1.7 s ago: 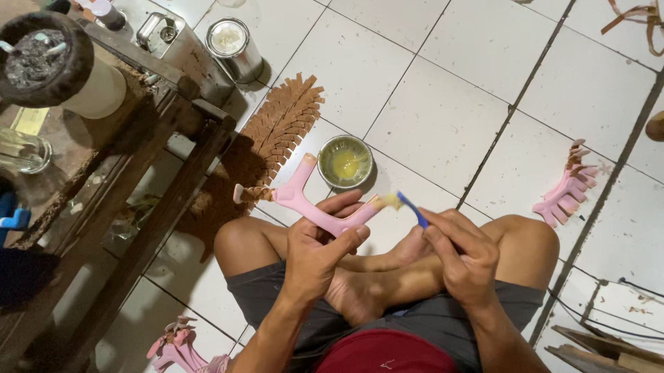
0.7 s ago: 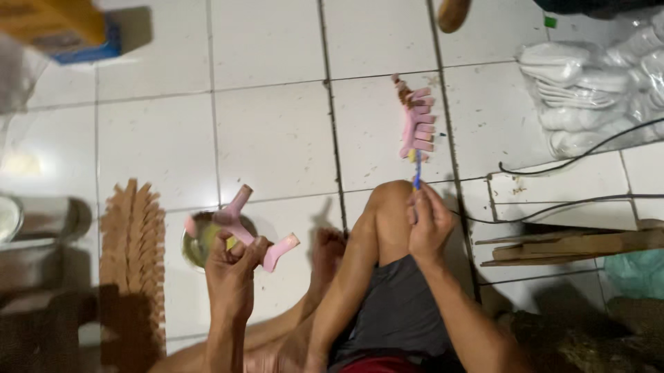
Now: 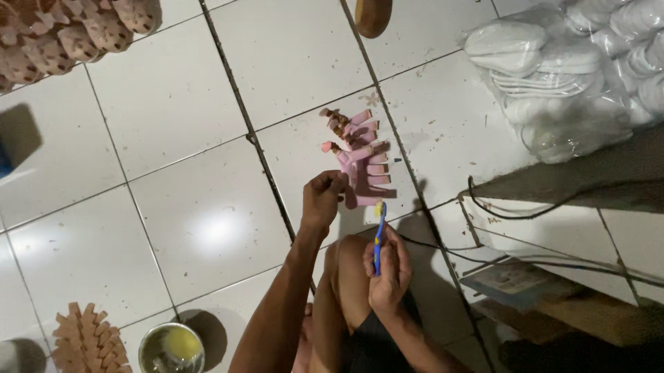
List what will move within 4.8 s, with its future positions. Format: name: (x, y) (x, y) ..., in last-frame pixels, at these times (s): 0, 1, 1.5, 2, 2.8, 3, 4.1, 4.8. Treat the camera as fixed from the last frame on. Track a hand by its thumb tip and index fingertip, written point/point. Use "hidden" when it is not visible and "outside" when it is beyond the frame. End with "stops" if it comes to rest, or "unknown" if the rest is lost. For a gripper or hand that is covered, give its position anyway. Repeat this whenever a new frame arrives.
blue toothbrush: (379, 236) (367, 234) (362, 204) (238, 241) (209, 302) stops
pink sandal strap: (351, 174) (333, 166) stops
left hand: (342, 176)/(348, 183) (329, 185)/(327, 179) (259, 347)/(265, 342) outside outside outside outside outside
right hand: (390, 248)/(384, 225) (379, 249)/(372, 228) (369, 220)/(362, 204) (254, 254)/(249, 249) (228, 307)/(225, 304) (229, 305)/(227, 302) (229, 311)/(227, 304) (227, 313)/(225, 307)

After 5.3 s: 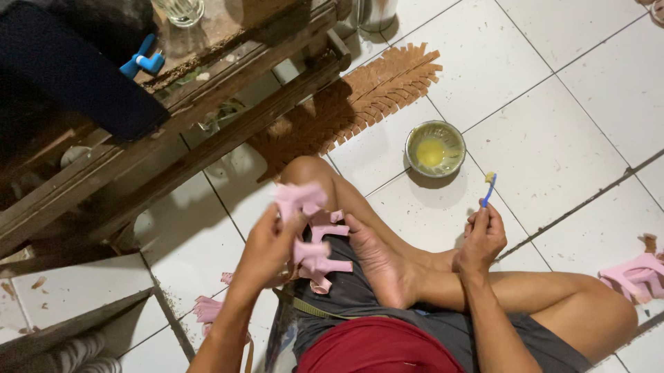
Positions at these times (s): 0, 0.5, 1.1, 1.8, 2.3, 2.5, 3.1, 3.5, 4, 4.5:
blue toothbrush: (489, 192) (469, 223) (473, 228) (485, 275) (470, 279) (486, 277) (508, 251) (502, 247) (470, 269) (461, 279)
pair of pink sandal straps: (297, 223) (399, 218) (403, 237) (401, 249) (393, 207) (391, 201) (421, 226) (422, 221) (410, 208) (415, 206)
left hand: (300, 218)/(303, 207) (411, 235)/(413, 194) (425, 222)/(421, 202) (431, 235)/(422, 216) (407, 206)/(406, 193) (413, 204)/(412, 190) (433, 230)/(433, 208) (429, 231)/(435, 214) (415, 209)/(426, 205) (418, 200)/(431, 199)
right hand: (483, 208)/(478, 201) (448, 232)/(447, 232) (456, 243)/(444, 241) (444, 268)/(449, 262) (441, 282)/(440, 277) (460, 281)/(456, 276) (478, 250)/(469, 246) (473, 242)/(470, 240) (445, 260)/(445, 247) (426, 268)/(430, 258)

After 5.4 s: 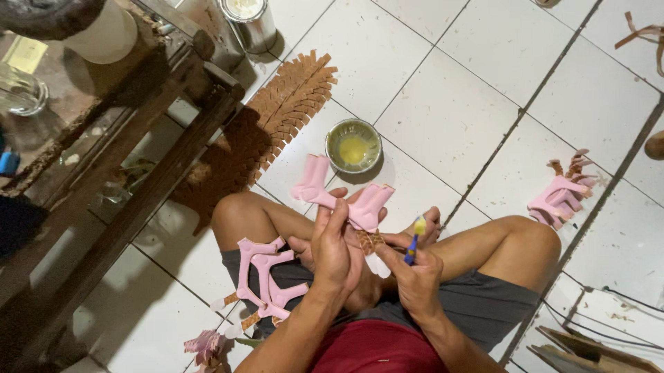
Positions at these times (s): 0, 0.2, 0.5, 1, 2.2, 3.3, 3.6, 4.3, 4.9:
blue toothbrush: (414, 243) (400, 246) (403, 243) (406, 251) (371, 155) (388, 196) (394, 181) (392, 206) (415, 219)
pair of pink sandal straps: (340, 205) (336, 205) (338, 204) (352, 217) (295, 238) (346, 250) (343, 258) (343, 242) (341, 231)
left hand: (336, 203)/(343, 192) (333, 205)/(339, 190) (330, 203)/(344, 196) (345, 212)/(361, 212) (285, 208)/(292, 193) (348, 210)/(355, 189) (351, 217)/(357, 196) (338, 205)/(339, 181) (333, 195)/(333, 174)
right hand: (380, 249)/(380, 237) (376, 252)/(378, 244) (385, 249)/(381, 241) (386, 247)/(392, 234) (379, 164)/(378, 159) (409, 213)/(401, 195) (414, 203)/(408, 185) (412, 221)/(405, 200) (412, 230)/(404, 214)

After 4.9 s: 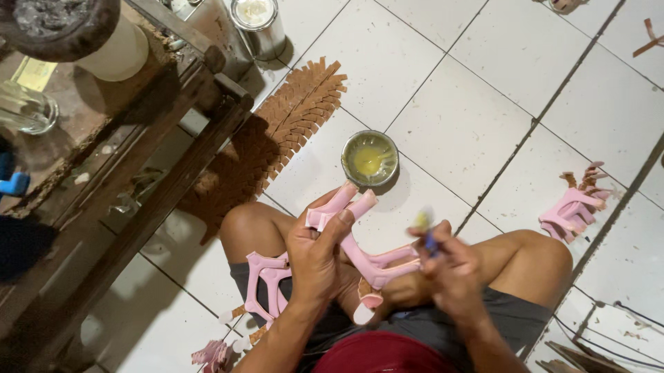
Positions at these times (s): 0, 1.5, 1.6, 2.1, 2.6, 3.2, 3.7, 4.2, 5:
blue toothbrush: (428, 237) (418, 212) (409, 218) (412, 193) (406, 222) (411, 212) (410, 269) (407, 265) (476, 235)
pair of pink sandal straps: (354, 252) (324, 217) (322, 218) (323, 223) (312, 223) (322, 219) (340, 216) (344, 212) (373, 210)
left hand: (346, 215)/(345, 191) (364, 234)/(367, 213) (364, 236)/(366, 213) (363, 242)/(367, 215) (359, 235)/(351, 200) (361, 227)/(342, 186) (378, 216)/(373, 193) (368, 208)/(375, 194) (387, 212)/(401, 208)
right hand: (425, 249)/(416, 232) (437, 230)/(432, 211) (425, 233)/(421, 213) (433, 217)/(428, 197) (425, 240)/(418, 221) (437, 233)/(433, 213) (394, 265)/(401, 237) (391, 270)/(393, 259) (454, 242)/(452, 229)

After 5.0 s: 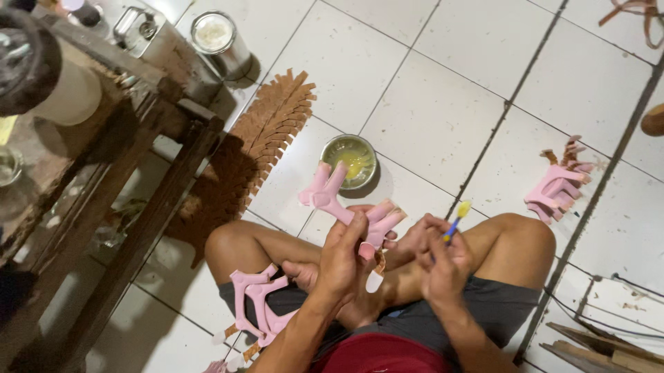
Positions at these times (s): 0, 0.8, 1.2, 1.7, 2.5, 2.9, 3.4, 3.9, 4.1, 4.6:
blue toothbrush: (454, 225) (557, 252) (534, 249) (527, 257) (497, 175) (359, 183) (392, 196) (384, 203) (363, 241) (372, 220)
pair of pink sandal straps: (345, 214) (461, 176) (498, 160) (508, 160) (508, 144) stops
pair of pink sandal straps: (260, 306) (260, 306) (260, 306) (260, 306) (260, 306) (260, 306) (258, 301) (222, 295) (260, 260) (313, 236)
left hand: (360, 214)/(375, 208) (453, 179)/(455, 181) (492, 161)/(494, 156) (504, 159)/(501, 143) (259, 238)/(251, 224) (233, 283)/(219, 274) (261, 305)/(247, 297) (232, 285)/(229, 280) (268, 254)/(267, 245) (278, 220)/(312, 199)
right hand: (434, 235)/(431, 222) (537, 247)/(541, 235) (520, 244)/(522, 234) (513, 247)/(515, 236) (485, 194)/(483, 180) (366, 201)/(360, 191) (393, 214)/(388, 209) (384, 221)/(379, 217) (354, 261)/(351, 244) (360, 238)/(355, 234)

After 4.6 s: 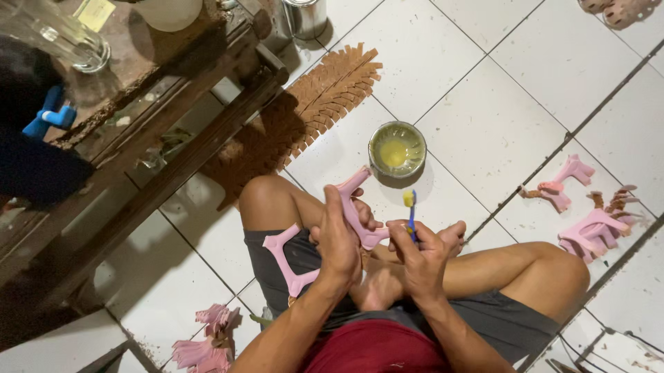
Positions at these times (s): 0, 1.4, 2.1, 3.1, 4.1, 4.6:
blue toothbrush: (412, 216) (522, 164) (419, 203) (433, 202) (435, 205) (430, 214)
pair of pink sandal straps: (353, 214) (336, 243) (370, 256) (368, 244) (344, 201) (350, 204)
left hand: (326, 188)/(361, 178) (335, 203)/(344, 182) (379, 215)/(386, 191) (371, 204)/(374, 179) (381, 222)/(388, 207) (391, 227)/(399, 204)
right hand: (395, 229)/(390, 224) (526, 186)/(527, 175) (439, 216)/(437, 195) (443, 226)/(439, 205) (443, 229)/(437, 205) (452, 228)/(448, 208)

